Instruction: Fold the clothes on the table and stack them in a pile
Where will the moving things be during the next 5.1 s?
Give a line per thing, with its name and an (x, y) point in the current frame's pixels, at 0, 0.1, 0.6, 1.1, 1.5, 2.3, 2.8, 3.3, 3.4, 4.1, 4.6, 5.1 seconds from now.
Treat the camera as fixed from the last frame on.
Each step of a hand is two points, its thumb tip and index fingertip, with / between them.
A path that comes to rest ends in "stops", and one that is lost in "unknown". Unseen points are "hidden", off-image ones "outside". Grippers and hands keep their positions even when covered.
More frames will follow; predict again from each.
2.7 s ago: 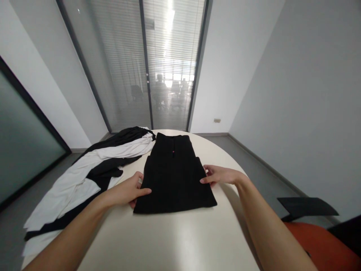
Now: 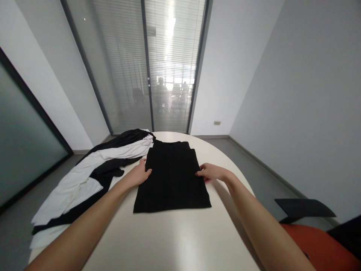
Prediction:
black trousers: (172, 175) (172, 178) (171, 185) (174, 186) (173, 190) (173, 212) (172, 208) (172, 197) (172, 196) (172, 194) (171, 197) (172, 198)
left hand: (151, 170)/(148, 161) (150, 174)/(147, 164) (150, 185)/(148, 167) (151, 197)/(148, 166) (145, 211)/(146, 176) (138, 228)/(143, 194) (152, 172)/(147, 173) unknown
right hand: (194, 177)/(198, 177) (196, 183)/(198, 182) (205, 195)/(206, 198) (201, 188)/(196, 185) (215, 215)/(212, 215) (211, 218)/(223, 223) (193, 168)/(201, 173) (189, 150)/(192, 150) (188, 153)/(191, 151) (188, 155)/(193, 152) (189, 174)/(181, 164) (185, 170)/(182, 167)

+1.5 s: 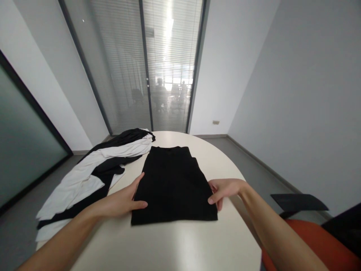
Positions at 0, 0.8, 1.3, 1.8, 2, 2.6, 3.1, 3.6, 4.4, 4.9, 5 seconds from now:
black trousers: (173, 184) (172, 205) (172, 202) (171, 192) (172, 192) (172, 190) (171, 191) (171, 193) (171, 190) stops
left hand: (147, 204)/(147, 173) (140, 220)/(144, 190) (152, 168)/(148, 170) unknown
right hand: (212, 206)/(210, 207) (208, 209)/(220, 214) (192, 165)/(199, 170) (188, 147)/(191, 148) (186, 151)/(189, 148) (187, 152)/(191, 149) (187, 169)/(180, 160) (184, 167)/(181, 164) (178, 150)/(170, 151) (175, 167)/(174, 168) (177, 168)/(174, 170)

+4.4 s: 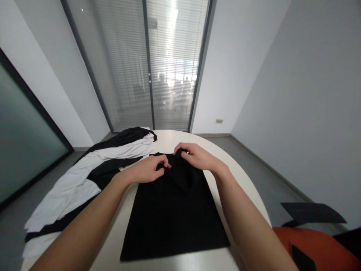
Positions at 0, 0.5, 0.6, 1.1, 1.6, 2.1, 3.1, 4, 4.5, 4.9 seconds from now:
black trousers: (174, 203) (174, 204) (174, 204) (174, 204) (173, 204) (174, 204) (173, 203) (173, 202) (173, 198) (174, 195)
left hand: (164, 171)/(168, 170) (164, 183)/(170, 183) (163, 184)/(168, 184) (171, 189)/(180, 180) (162, 208)/(174, 181) (167, 177)/(171, 175) (162, 165)/(159, 158) (150, 161)/(149, 154) (152, 157)/(153, 152) (152, 158)/(153, 150)
right hand: (183, 156)/(173, 157) (179, 176)/(177, 176) (181, 178)/(177, 179) (186, 178)/(184, 176) (192, 182)/(192, 172) (176, 190)/(188, 183) (180, 162)/(182, 154) (191, 157)/(194, 154) (191, 154)/(194, 146) (193, 152)/(191, 147)

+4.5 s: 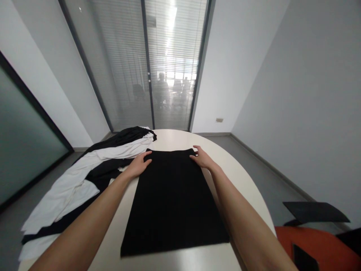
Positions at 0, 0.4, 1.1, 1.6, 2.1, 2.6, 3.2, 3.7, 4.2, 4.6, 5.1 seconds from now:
black trousers: (173, 198) (174, 195) (173, 196) (173, 149) (173, 161) (171, 196) (171, 210) (171, 210) (172, 203) stops
left hand: (152, 157)/(153, 151) (152, 158)/(152, 149) (154, 158)/(153, 156) (145, 133)/(144, 125) (150, 150)/(151, 145) (133, 221)/(147, 205) (141, 162)/(140, 172) (149, 168)/(150, 168) (146, 163)/(142, 157) (154, 174)/(153, 160) (170, 269)/(191, 232)
right hand: (191, 154)/(194, 145) (193, 152)/(191, 146) (189, 157)/(193, 160) (207, 122)/(208, 118) (204, 149)/(199, 144) (212, 209)/(207, 191) (204, 160)/(204, 171) (201, 171)/(201, 173) (198, 160)/(196, 154) (193, 163)/(192, 156) (185, 174)/(183, 165)

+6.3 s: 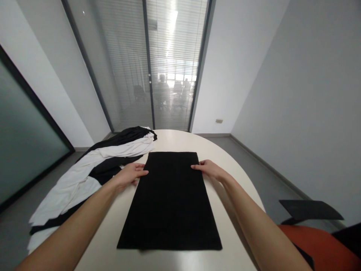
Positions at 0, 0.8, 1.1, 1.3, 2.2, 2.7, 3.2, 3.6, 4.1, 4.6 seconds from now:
black trousers: (171, 197) (173, 183) (175, 183) (175, 189) (173, 199) (173, 198) (173, 181) stops
left hand: (150, 171)/(147, 167) (150, 166)/(148, 160) (147, 169)/(149, 161) (147, 175)/(150, 169) (147, 178)/(148, 174) (146, 170)/(148, 169) (148, 163)/(145, 160) (147, 175)/(146, 169) (149, 180)/(141, 183) (147, 187)/(152, 170)
right hand: (192, 167)/(197, 171) (199, 161)/(198, 156) (205, 174)/(199, 168) (208, 187)/(202, 179) (204, 179)/(197, 172) (197, 176)/(196, 176) (197, 160)/(197, 159) (194, 196)/(190, 184) (198, 178)/(205, 181) (203, 177)/(199, 172)

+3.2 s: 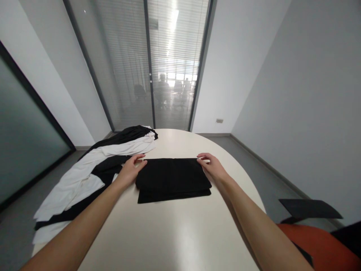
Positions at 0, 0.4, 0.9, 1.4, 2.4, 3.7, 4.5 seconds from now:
left hand: (149, 160)/(146, 157) (148, 172)/(147, 166) (150, 177)/(142, 180) (149, 184)/(152, 167) (149, 166)/(146, 163) (147, 203)/(152, 166) (149, 167)/(145, 155)
right hand: (197, 158)/(198, 157) (194, 193)/(190, 181) (198, 176)/(205, 179) (202, 174)/(199, 170) (200, 163)/(198, 159) (174, 182)/(171, 169) (197, 162)/(196, 161)

